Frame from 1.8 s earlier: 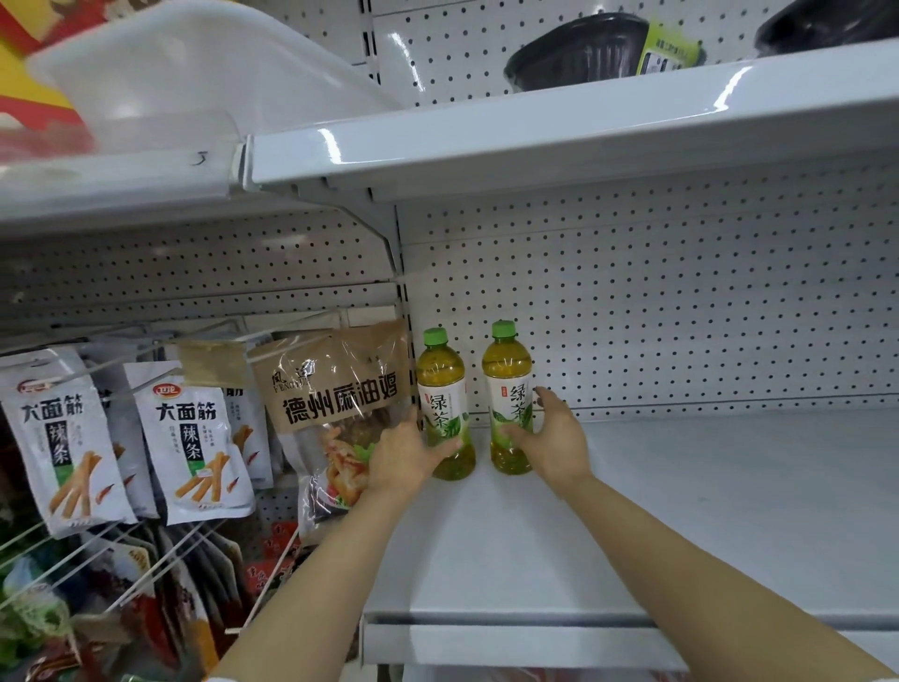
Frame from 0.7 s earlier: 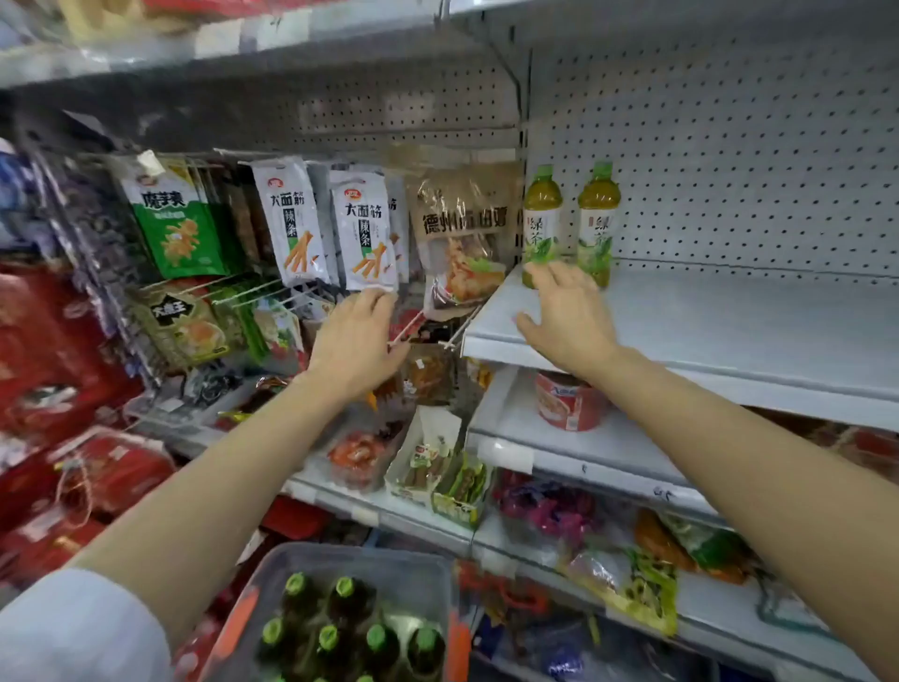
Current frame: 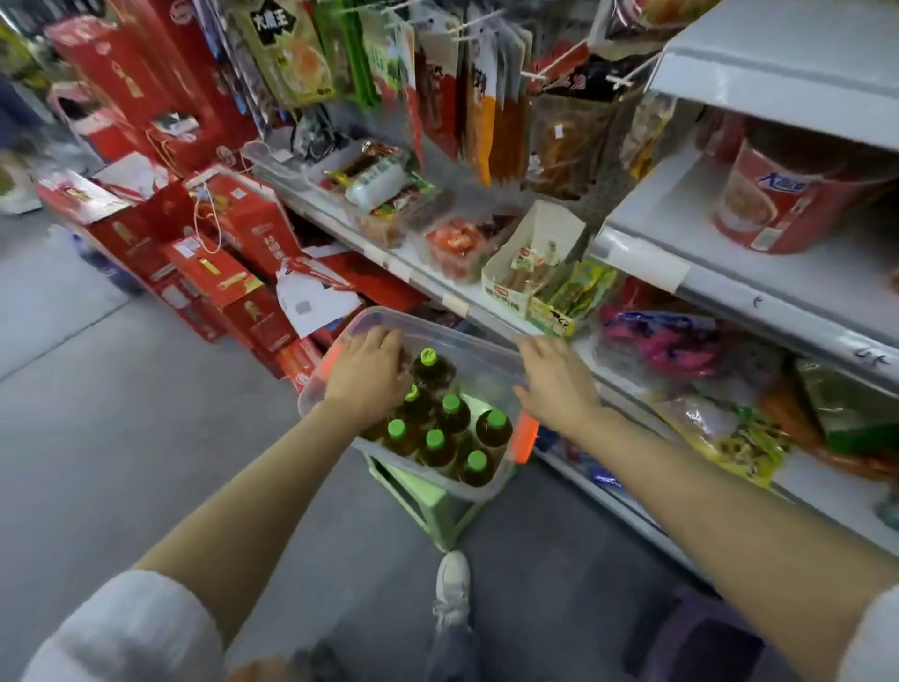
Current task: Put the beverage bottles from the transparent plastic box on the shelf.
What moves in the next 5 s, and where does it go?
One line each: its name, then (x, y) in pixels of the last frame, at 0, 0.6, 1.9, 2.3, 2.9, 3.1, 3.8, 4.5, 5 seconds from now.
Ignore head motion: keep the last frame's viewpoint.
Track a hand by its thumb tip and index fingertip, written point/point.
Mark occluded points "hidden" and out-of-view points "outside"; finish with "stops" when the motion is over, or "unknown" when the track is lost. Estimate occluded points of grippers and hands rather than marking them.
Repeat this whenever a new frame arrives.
small green tea bottle: (452, 415) (452, 408) (535, 212) outside outside outside outside outside outside
small green tea bottle: (493, 429) (483, 426) (662, 237) outside outside outside outside outside outside
left hand: (414, 370)/(401, 333) (446, 421)/(446, 391) (535, 229)/(536, 156) outside outside outside outside outside outside
right hand: (516, 382)/(519, 340) (504, 431)/(489, 406) (654, 246)/(710, 156) outside outside outside outside outside outside

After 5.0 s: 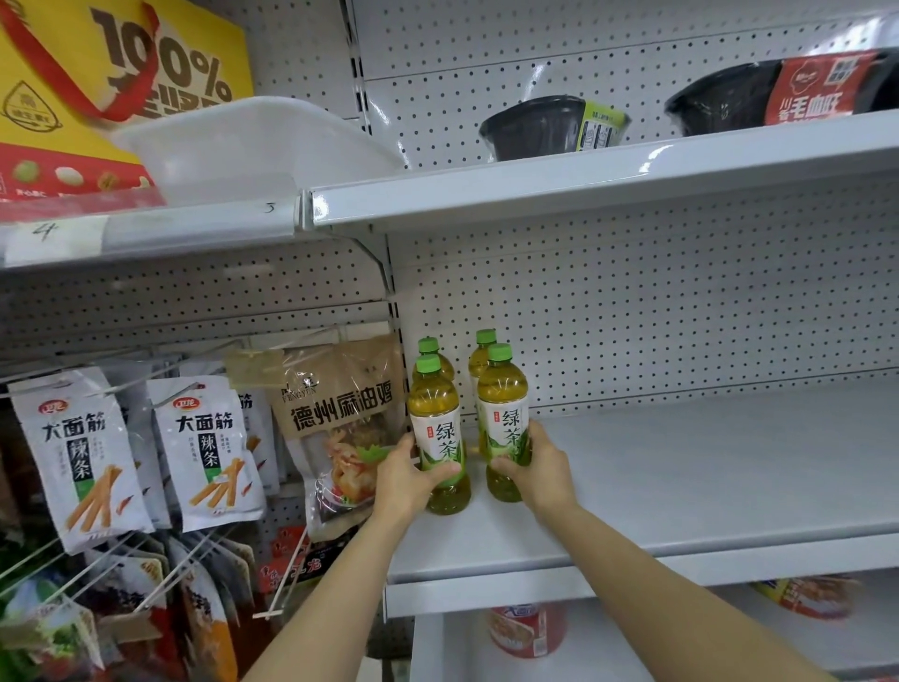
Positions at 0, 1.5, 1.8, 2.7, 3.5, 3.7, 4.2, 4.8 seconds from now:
small green tea bottle: (504, 422) (520, 413) stops
small green tea bottle: outside outside outside outside outside outside outside (847, 593)
left hand: (460, 467)/(427, 433) outside outside outside outside outside outside (820, 557)/(705, 445)
right hand: (492, 462)/(515, 426) (555, 584)/(552, 491) outside outside outside outside outside outside/(863, 404)

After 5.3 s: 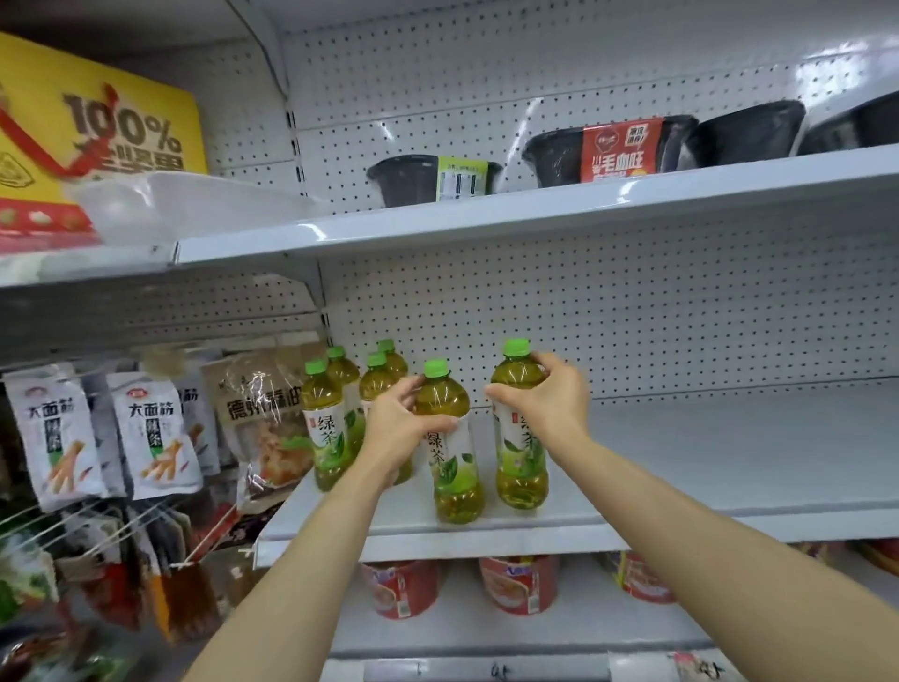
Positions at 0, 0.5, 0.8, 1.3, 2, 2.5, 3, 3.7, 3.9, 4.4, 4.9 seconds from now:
small green tea bottle: (448, 442) (442, 430) (448, 430) (440, 400) (441, 387) stops
small green tea bottle: (520, 425) (506, 425) (508, 424) (507, 397) (492, 385) stops
left hand: (460, 425)/(423, 373) (458, 415)/(425, 368) (476, 449)/(445, 434) (461, 414)/(424, 399) (459, 405)/(432, 391) (461, 404)/(432, 392) (463, 404)/(429, 391) (477, 433)/(440, 407) (465, 451)/(430, 406) (272, 575)/(228, 490) outside
right hand: (479, 381)/(526, 349) (477, 396)/(521, 361) (487, 453)/(523, 407) (488, 415)/(518, 387) (480, 405)/(507, 375) (473, 405)/(502, 373) (474, 405)/(502, 373) (515, 413)/(538, 383) (528, 423)/(547, 388) (515, 460)/(525, 396) outside

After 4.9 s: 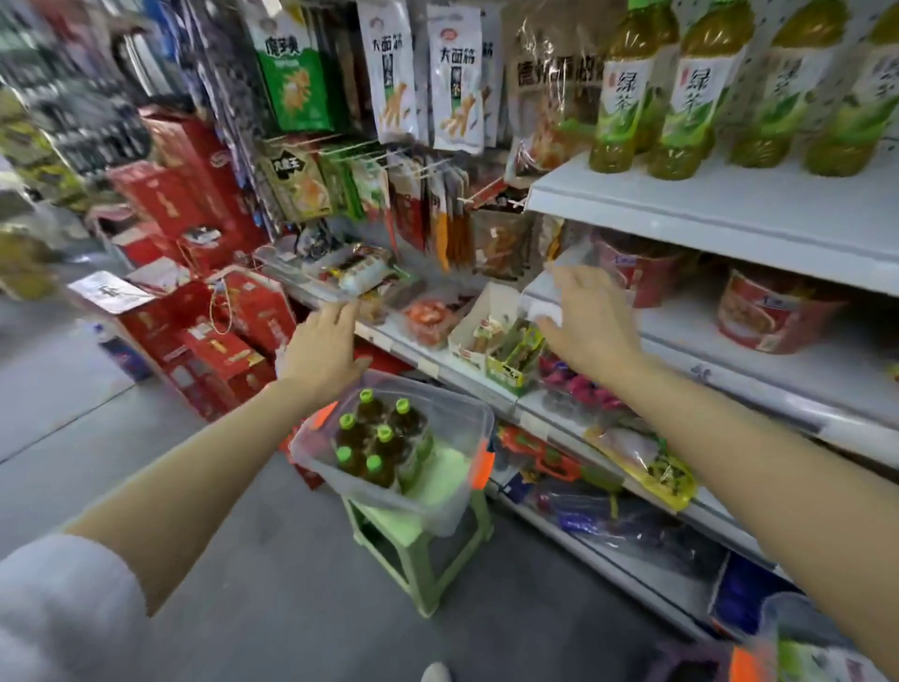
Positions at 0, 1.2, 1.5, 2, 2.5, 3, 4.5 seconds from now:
small green tea bottle: (350, 463) (358, 469) (354, 442) (433, 371) (663, 241) (766, 111) (786, 89)
small green tea bottle: (379, 474) (373, 459) (389, 442) (507, 391) (858, 276) outside (886, 118)
left hand: (371, 355)/(353, 301) (359, 475)/(357, 458) (358, 443)/(353, 423) (432, 358)/(430, 348) (669, 208)/(651, 165) (787, 61)/(777, 25) outside
right hand: (540, 312)/(551, 266) (366, 480)/(382, 458) (389, 458)/(399, 435) (510, 385)/(518, 362) (864, 217)/(891, 193) outside (855, 103)/outside

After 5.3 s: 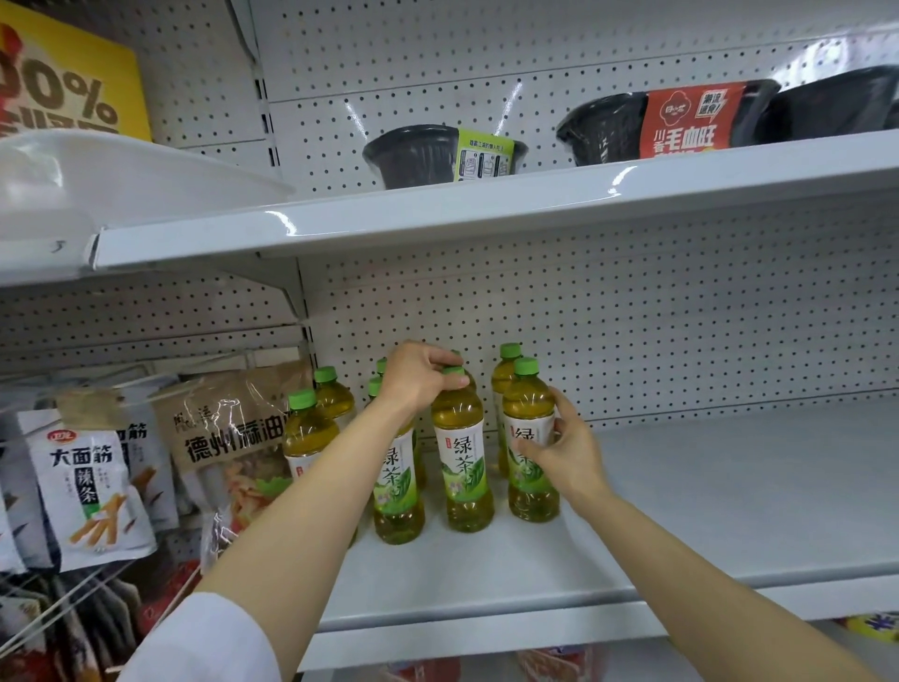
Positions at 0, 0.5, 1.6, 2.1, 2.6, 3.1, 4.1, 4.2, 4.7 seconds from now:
left hand: (469, 379)/(462, 357) (463, 381)/(456, 357) (467, 381)/(448, 347) (423, 407)/(400, 347) (263, 570)/(244, 474) outside outside outside outside
right hand: (509, 443)/(540, 387) (514, 443)/(535, 388) (531, 441)/(563, 380) (561, 426)/(582, 370) (515, 467)/(531, 390) outside/(231, 665) outside outside outside

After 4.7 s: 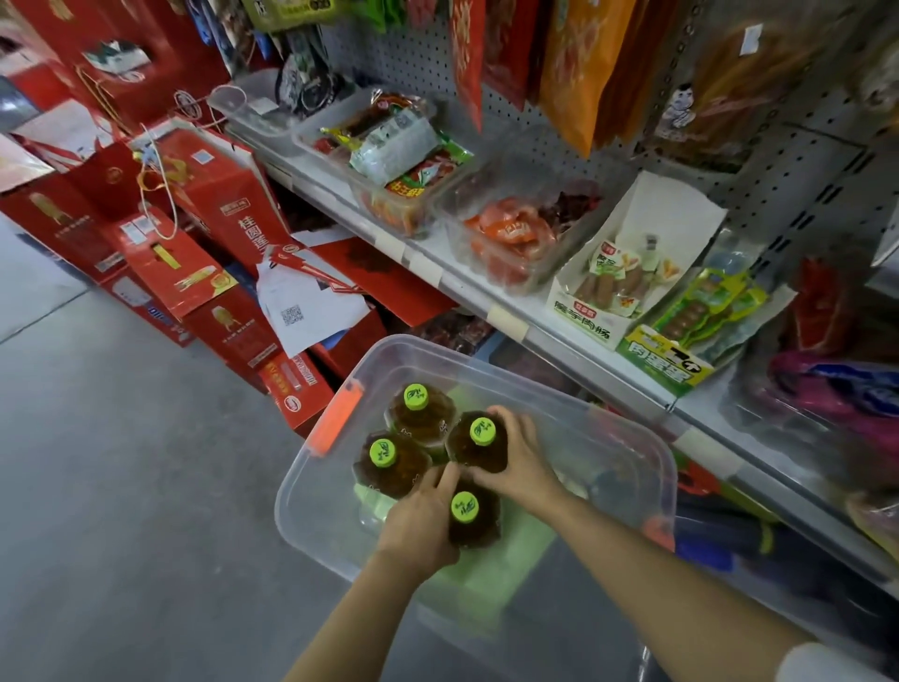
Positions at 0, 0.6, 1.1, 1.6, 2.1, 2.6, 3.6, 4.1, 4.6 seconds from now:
large green tea bottle: (471, 518) (457, 521) (705, 678) hidden hidden hidden hidden hidden hidden
large green tea bottle: (479, 444) (507, 454) outside hidden hidden hidden hidden hidden hidden
left hand: (452, 542)/(461, 470) (448, 561)/(453, 481) (596, 659)/(588, 535) unknown
right hand: (464, 469)/(485, 409) (498, 483)/(513, 419) (865, 577)/(874, 402) unknown

